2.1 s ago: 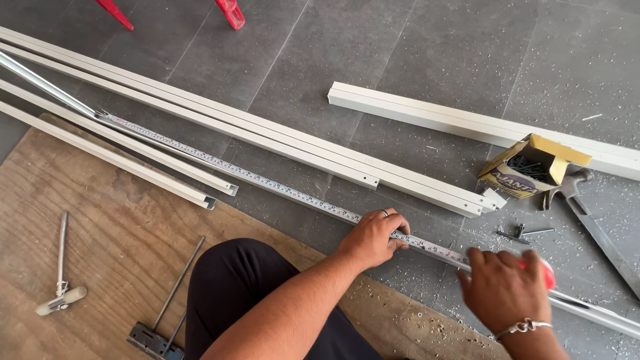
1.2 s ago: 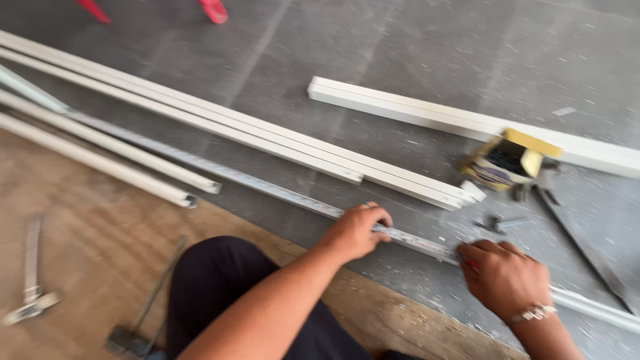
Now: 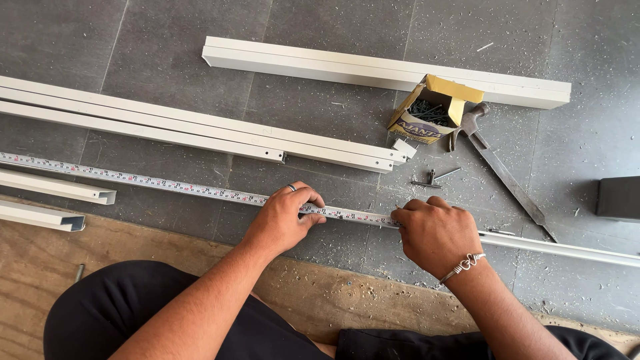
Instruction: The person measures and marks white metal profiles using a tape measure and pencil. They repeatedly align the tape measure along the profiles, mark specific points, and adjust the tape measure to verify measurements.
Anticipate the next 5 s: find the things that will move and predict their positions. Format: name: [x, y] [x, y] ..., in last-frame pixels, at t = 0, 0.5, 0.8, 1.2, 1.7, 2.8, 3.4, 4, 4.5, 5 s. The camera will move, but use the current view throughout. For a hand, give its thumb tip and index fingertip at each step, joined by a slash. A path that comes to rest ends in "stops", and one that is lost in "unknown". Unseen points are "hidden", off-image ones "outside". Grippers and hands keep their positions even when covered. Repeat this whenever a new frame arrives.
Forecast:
red tape measure: [200, 190] [202, 193] [202, 193] [202, 194] [185, 211] outside [466, 242] [528, 342] [461, 276] [454, 277]
left hand: [327, 220]/[319, 207] [326, 222]/[318, 210] [326, 223]/[319, 210] [326, 225]/[319, 211] [323, 237]/[316, 223] outside outside [255, 318]/[253, 298] [226, 234]/[226, 223] [236, 245]/[233, 234]
right hand: [403, 231]/[400, 222] [404, 232]/[399, 222] [403, 231]/[399, 223] [406, 231]/[399, 223] [406, 248]/[400, 240] outside outside [475, 336]/[443, 322] [555, 287]/[529, 277] [549, 281]/[525, 274]

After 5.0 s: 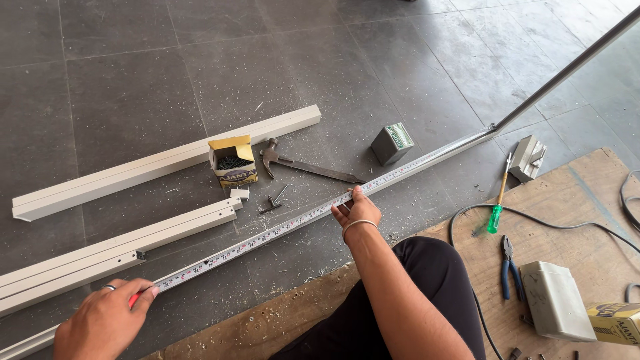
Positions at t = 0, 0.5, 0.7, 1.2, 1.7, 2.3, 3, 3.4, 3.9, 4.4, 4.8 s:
red tape measure: [310, 216] [314, 214] [309, 217] [311, 211] [298, 207] [287, 210] [285, 212] [284, 213] [313, 200] [296, 207] [292, 208]
pencil: hidden hidden hidden hidden [328, 166] [307, 176] [307, 178] [302, 175] [271, 210] [226, 250] [220, 249]
left hand: [152, 291]/[147, 291] [158, 286]/[155, 284] [163, 284]/[160, 282] [167, 274]/[162, 273] [168, 265]/[162, 266] stops
right hand: [357, 187]/[347, 192] [361, 188]/[353, 193] [365, 187]/[362, 190] [372, 185]/[374, 188] [323, 178]/[313, 173] [299, 195]/[296, 187] [299, 196]/[295, 189] [294, 189]/[294, 171] [270, 214]/[265, 206] [239, 255]/[225, 248] [234, 259]/[218, 250]

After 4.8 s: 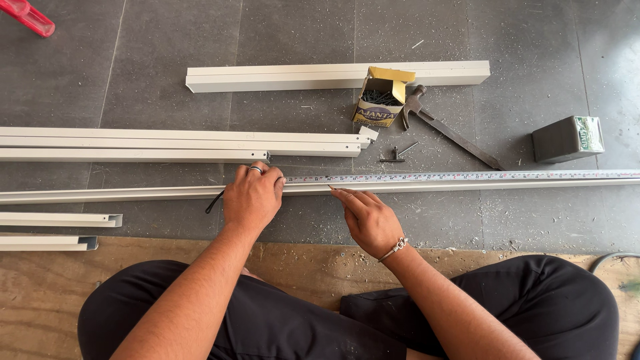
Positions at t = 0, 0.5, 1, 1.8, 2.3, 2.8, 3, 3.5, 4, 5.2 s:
red tape measure: [420, 177] [417, 177] [417, 177] [409, 173] [401, 168] [403, 168] [401, 167] [396, 166] [389, 163] [377, 156]
pencil: [336, 190] [334, 188] [333, 189] [345, 176] [324, 178] [316, 178] [325, 178] [312, 174] [343, 169] [333, 165]
left hand: [282, 181]/[276, 180] [282, 181]/[275, 181] [281, 182]/[275, 181] [281, 178]/[275, 177] [278, 174]/[271, 173] [278, 174]/[272, 173] [279, 175]/[273, 173] [278, 173]/[271, 172] [275, 171]/[268, 169] [276, 165]/[270, 164]
right hand: [346, 206]/[334, 190] [342, 207]/[331, 187] [340, 207]/[330, 188] [343, 178]/[338, 173] [337, 196]/[322, 186] [337, 200]/[319, 188] [339, 202]/[321, 189] [336, 201]/[318, 186] [342, 181]/[329, 165] [322, 170]/[323, 165]

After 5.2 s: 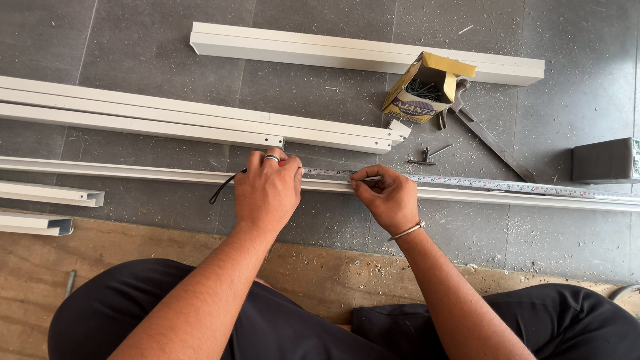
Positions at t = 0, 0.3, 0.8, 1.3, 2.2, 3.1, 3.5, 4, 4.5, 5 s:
red tape measure: [430, 179] [427, 178] [428, 178] [427, 178] [458, 210] [489, 229] [492, 228] [479, 219] [474, 214] [482, 210]
left hand: [300, 173]/[291, 169] [299, 172]/[290, 169] [300, 171]/[291, 169] [299, 171]/[291, 167] [291, 199]/[288, 193] [293, 217]/[285, 214] [304, 217]/[298, 209] [307, 204]/[300, 200] [308, 199]/[298, 192] [310, 198]/[302, 192]
right hand: [355, 184]/[356, 177] [354, 184]/[355, 178] [354, 184]/[355, 179] [354, 182]/[355, 177] [512, 209]/[511, 199] [573, 225]/[559, 221] [580, 224]/[566, 222] [582, 224]/[587, 228] [584, 224]/[585, 229] [591, 230]/[601, 234]

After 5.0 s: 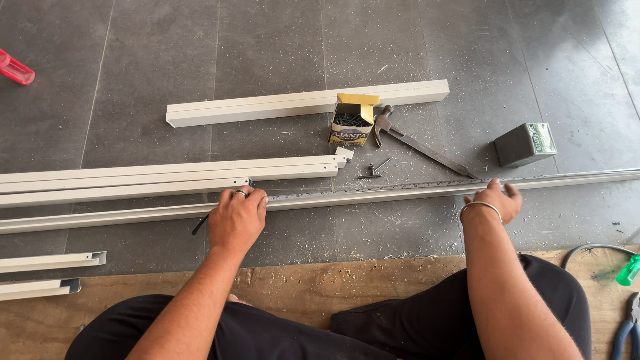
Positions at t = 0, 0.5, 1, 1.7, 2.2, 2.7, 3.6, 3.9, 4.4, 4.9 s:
red tape measure: [400, 186] [418, 186] [425, 183] [414, 183] [412, 182] [412, 183] [417, 187] [413, 219] [172, 172] [178, 241]
pencil: hidden [494, 164] [497, 160] [496, 158] [496, 159] [496, 158] [501, 161] [455, 192] [326, 276] [307, 240]
left hand: [265, 202]/[260, 200] [263, 199]/[260, 196] [266, 198]/[262, 195] [269, 195]/[265, 192] [269, 196]/[264, 194] [269, 196]/[264, 193] [270, 201]/[265, 198] [290, 245]/[287, 240] [292, 272]/[305, 273] [263, 239]/[274, 240]
right hand: [493, 186]/[504, 188] [492, 184]/[481, 176] [496, 174]/[488, 173] [495, 174]/[487, 172] [495, 173]/[486, 173] [494, 174]/[486, 173] [500, 176]/[490, 175] [457, 210]/[437, 206] [291, 321]/[309, 263] [313, 268]/[307, 245]

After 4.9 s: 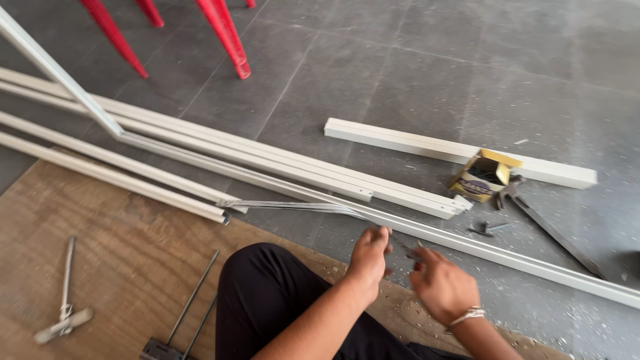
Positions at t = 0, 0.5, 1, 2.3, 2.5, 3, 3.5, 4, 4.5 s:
red tape measure: [320, 208] [347, 191] [329, 185] [309, 167] [313, 166] [317, 167] [316, 167] [316, 168] [314, 174]
pencil: [418, 250] [510, 250] [500, 234] hidden hidden hidden hidden hidden hidden
left hand: [383, 233]/[390, 239] [305, 167]/[307, 173] [256, 152]/[261, 155] [242, 147]/[240, 152] [242, 146]/[239, 150] [241, 146]/[239, 151] [241, 146]/[239, 151] [241, 147]/[237, 152] [235, 152]/[235, 156]
right hand: [418, 274]/[415, 255] [494, 255]/[496, 253] [488, 239]/[491, 240] [439, 197]/[449, 215] [443, 195]/[451, 203] [443, 194]/[451, 202] [440, 195]/[450, 202] [438, 196]/[450, 201] [442, 203]/[445, 208]

